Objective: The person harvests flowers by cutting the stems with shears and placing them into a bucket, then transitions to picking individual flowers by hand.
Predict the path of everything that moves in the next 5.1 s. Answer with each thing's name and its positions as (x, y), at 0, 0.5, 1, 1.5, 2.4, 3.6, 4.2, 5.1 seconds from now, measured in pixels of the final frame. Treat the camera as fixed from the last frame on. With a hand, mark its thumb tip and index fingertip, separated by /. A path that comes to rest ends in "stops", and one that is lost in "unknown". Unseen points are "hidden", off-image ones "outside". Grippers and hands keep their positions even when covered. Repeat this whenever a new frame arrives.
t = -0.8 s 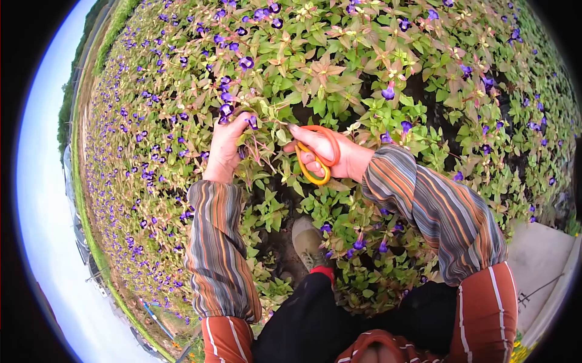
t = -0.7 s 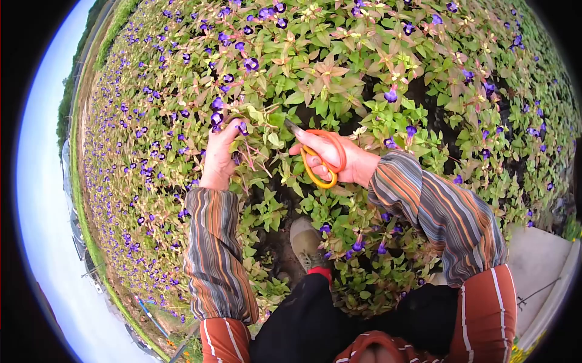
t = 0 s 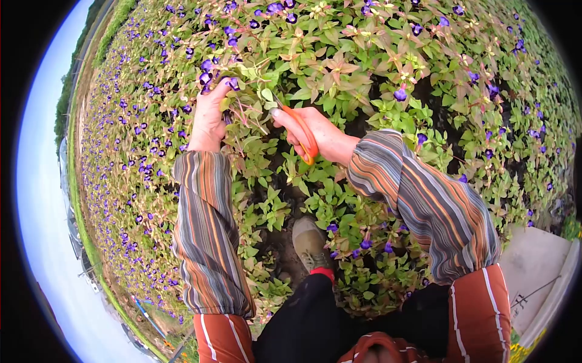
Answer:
orange and yellow handled shears: (296, 130) (298, 133) (298, 128) (292, 138) (290, 138) (299, 121) (288, 119) (274, 94)
bunch of leafy purple flower stems: (235, 91) (220, 109) (214, 110) (209, 117) (211, 119) (221, 97) (218, 101) (193, 73)
left hand: (229, 81)/(234, 79) (206, 102)/(214, 100) (202, 110)/(209, 108) (201, 116)/(210, 113) (201, 121)/(211, 114) (220, 91)/(225, 87) (215, 95)/(223, 92) (186, 60)/(203, 54)
right hand: (275, 112)/(280, 132) (284, 104)/(277, 132) (283, 104)/(277, 128) (278, 113)/(274, 138) (277, 113)/(275, 137) (284, 97)/(280, 123) (273, 95)/(276, 115) (264, 66)/(252, 94)

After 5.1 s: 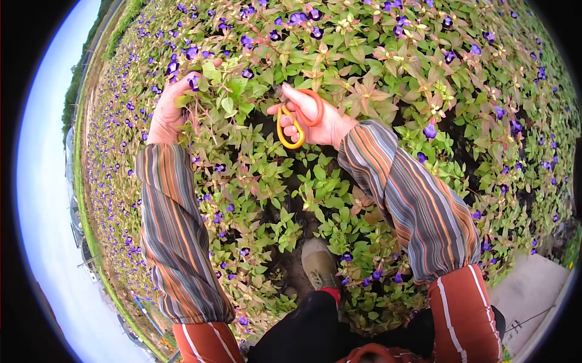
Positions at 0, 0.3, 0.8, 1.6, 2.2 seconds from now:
orange and yellow handled shears: (294, 115) (291, 109) (297, 111) (295, 111) (326, 155)
bunch of leafy purple flower stems: (206, 87) (214, 75) (246, 56) (220, 89) (173, 130)
left hand: (198, 73)/(216, 65) (210, 59)/(229, 55) (239, 45)/(248, 48) (208, 81)/(220, 76) (192, 133)/(204, 122)
right hand: (285, 84)/(269, 112) (285, 79)/(268, 106) (287, 81)/(271, 109) (283, 85)/(270, 110) (311, 130)/(300, 154)

